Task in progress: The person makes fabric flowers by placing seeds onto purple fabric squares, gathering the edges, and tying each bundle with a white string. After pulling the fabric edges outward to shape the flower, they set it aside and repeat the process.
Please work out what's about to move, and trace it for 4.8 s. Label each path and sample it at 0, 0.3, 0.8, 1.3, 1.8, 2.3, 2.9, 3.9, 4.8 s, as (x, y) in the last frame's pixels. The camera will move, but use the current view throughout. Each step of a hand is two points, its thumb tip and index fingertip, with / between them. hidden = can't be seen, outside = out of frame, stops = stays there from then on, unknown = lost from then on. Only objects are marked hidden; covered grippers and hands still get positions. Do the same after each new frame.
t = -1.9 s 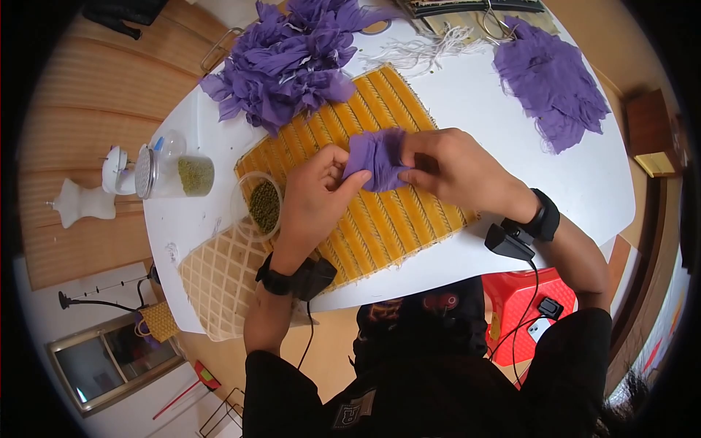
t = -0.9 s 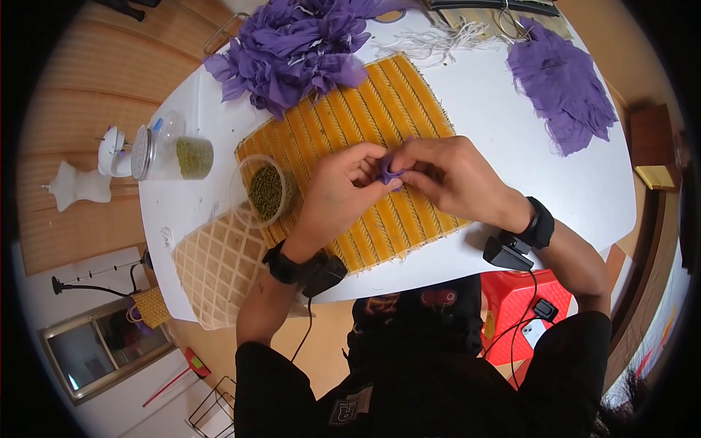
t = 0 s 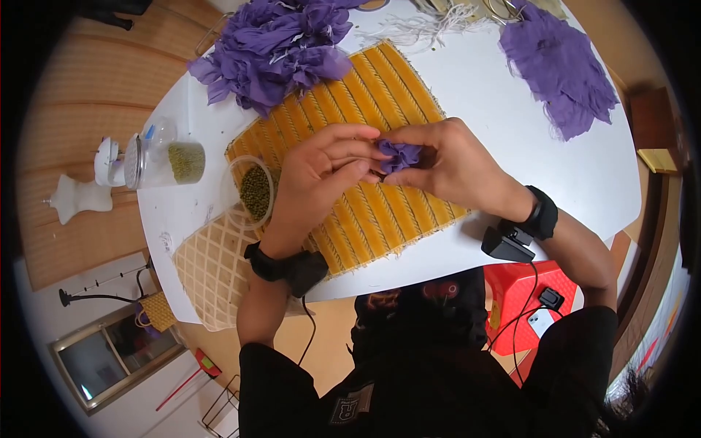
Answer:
purple fabric square: (400, 157) (402, 152) (392, 159) (395, 168) (387, 174) (391, 180) (393, 172) (383, 141) hidden
left hand: (367, 168)/(373, 132) (372, 158)/(364, 118) (386, 177)/(393, 172) (381, 168)/(400, 179) (378, 169)/(393, 180) (380, 177)/(399, 186) (390, 186)/(402, 192) (380, 163)/(373, 146) (385, 174)/(385, 171)
right hand: (395, 175)/(386, 147) (400, 166)/(392, 155) (398, 162)/(390, 158) (400, 166)/(388, 161) (398, 171)/(373, 162) (398, 173)/(390, 163) (393, 172)/(393, 162) (371, 135)/(375, 142) outside/(129, 407)

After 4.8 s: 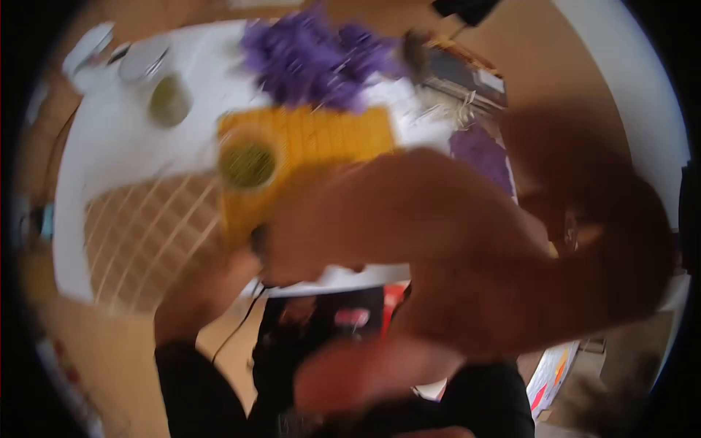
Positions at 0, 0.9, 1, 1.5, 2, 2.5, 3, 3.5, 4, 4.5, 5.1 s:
purple fabric square: hidden (372, 171) (373, 170) (373, 170) (371, 172) (372, 162) (362, 154) (352, 141) (346, 148) stops
white string: hidden hidden hidden hidden hidden hidden hidden (391, 145) (363, 203) (368, 181) (370, 178)
left hand: (368, 193)/(362, 193) (361, 179)/(353, 181) (364, 181)/(353, 184) (365, 180)/(351, 185) (362, 182)/(353, 185) (365, 174)/(366, 175) (355, 169)/(349, 172) (348, 158)/(355, 160) (354, 163)/(357, 163) (358, 165)/(361, 169) (351, 160)/(359, 160)
right hand: (351, 400)/(329, 288) (591, 201)/(595, 173) (589, 217)/(597, 192) (573, 166)/(581, 142) (532, 139)/(548, 121) (421, 129)/(414, 121) (416, 122)/(415, 119) (408, 142)/(405, 134) (377, 200)/(374, 196) (376, 161)/(377, 145) (372, 157)/(381, 143)

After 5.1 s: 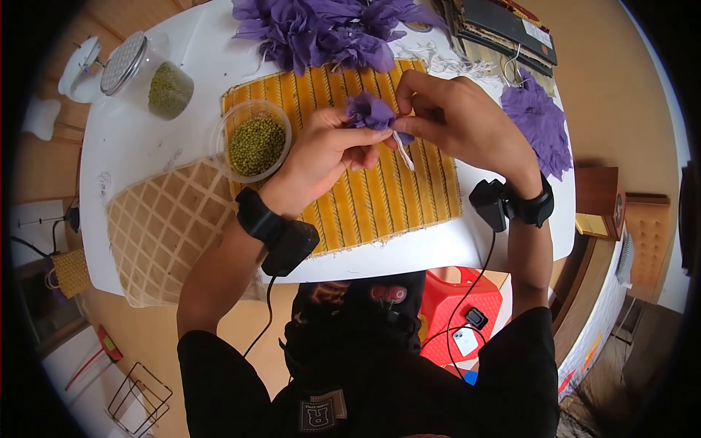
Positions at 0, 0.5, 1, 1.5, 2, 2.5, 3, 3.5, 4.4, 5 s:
purple fabric square: (373, 115) (372, 116) (368, 118) (372, 126) (379, 129) (380, 129) (382, 139) (381, 150) (384, 141) (399, 128)
white string: (402, 150) (397, 151) (393, 179) (396, 166) (413, 166) (397, 161) (388, 165) (386, 186) (387, 192) (390, 178)
left hand: (378, 128)/(389, 127) (376, 128)/(384, 129) (368, 126)/(379, 124) (374, 135)/(388, 131) (399, 144)/(401, 138) (396, 139)/(401, 131) (387, 146)/(394, 139) (384, 155)/(400, 154) (394, 147)/(392, 139) (387, 125)/(387, 105)
right hand: (404, 123)/(414, 106) (401, 125)/(414, 116) (405, 159)/(408, 150) (398, 142)/(409, 123) (405, 146)/(415, 131) (409, 152)/(401, 130) (402, 165)/(405, 149) (393, 167)/(389, 163) (390, 176)/(394, 167) (401, 161)/(403, 164)

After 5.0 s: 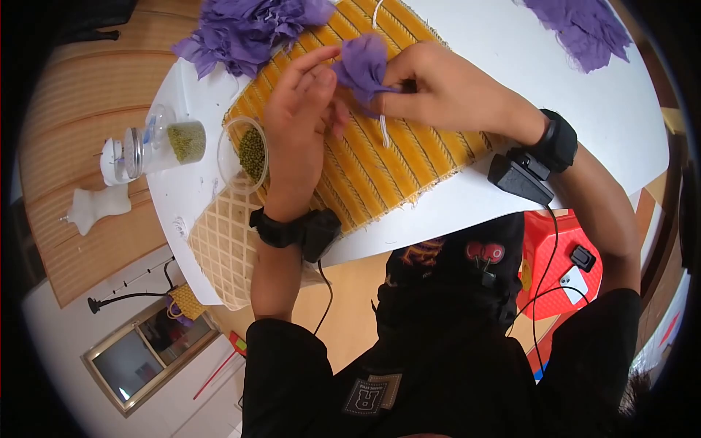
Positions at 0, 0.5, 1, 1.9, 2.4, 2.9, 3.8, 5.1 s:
purple fabric square: (364, 69) (374, 52) (391, 46) (381, 74) (383, 80) (383, 75) (383, 81) (370, 65)
white string: (384, 129) (368, 115) (368, 109) (388, 119) (388, 126) (381, 133) (404, 126) (416, 48)
left hand: (332, 79)/(336, 54) (343, 88)/(377, 75) (344, 85)/(374, 78) (376, 111)/(378, 102) (369, 102)/(381, 95) (371, 104)/(383, 109) (390, 123)/(395, 135) (362, 93)/(364, 130)
right hand: (382, 105)/(399, 105) (375, 95)/(390, 101) (368, 77)/(364, 63) (365, 92)/(355, 77) (367, 90)/(354, 87) (367, 94)/(356, 81) (370, 98)/(350, 71) (392, 8)/(378, 19)

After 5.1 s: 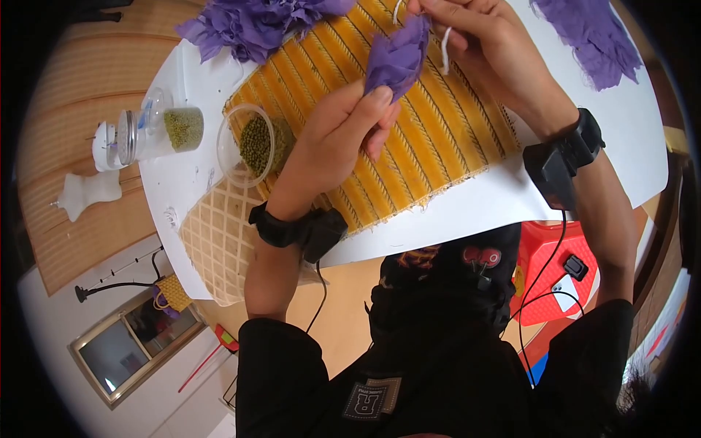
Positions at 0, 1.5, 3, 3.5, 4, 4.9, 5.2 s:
purple fabric square: (395, 60) (364, 67) (372, 70) (377, 80) (387, 84) (357, 54) (342, 53)
white string: (445, 49) (388, 102) (368, 87) (381, 93) (390, 92) (363, 73) (361, 70)
left hand: (385, 89)/(382, 127) (416, 119)/(398, 108) (350, 88)/(365, 123) (373, 93)/(381, 124) (378, 98)/(397, 123) (349, 76)/(375, 92) (335, 70)/(369, 89)
right hand: (424, 5)/(409, 15) (390, 83)/(379, 77) (399, 78)/(377, 54) (392, 43)/(370, 21) (393, 68)/(385, 67) (396, 69)/(392, 59) (394, 81)/(399, 87)

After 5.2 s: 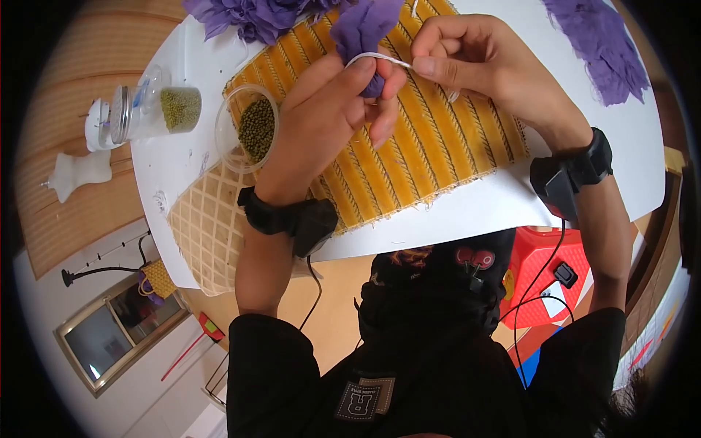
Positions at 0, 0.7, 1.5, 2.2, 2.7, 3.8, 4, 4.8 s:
purple fabric square: (366, 38) (414, 65) (413, 75) (409, 60) (409, 59) (396, 50) (407, 58) (422, 60)
white string: (383, 58) (377, 86) (402, 73) (391, 39) (398, 37) (380, 17) (386, 19) (395, 38)
left hand: (356, 55)/(389, 79) (379, 85)/(418, 100) (391, 68)/(415, 85) (386, 62)/(400, 43) (391, 67)/(403, 41) (368, 58)/(370, 18) (379, 64)/(374, 19) (389, 69)/(389, 60)
right hand: (417, 73)/(420, 81) (424, 77)/(418, 71) (424, 43)/(408, 36) (424, 58)/(419, 54) (423, 56)/(434, 68) (411, 61)/(431, 85) (428, 18)/(423, 8) (416, 53)/(419, 59)

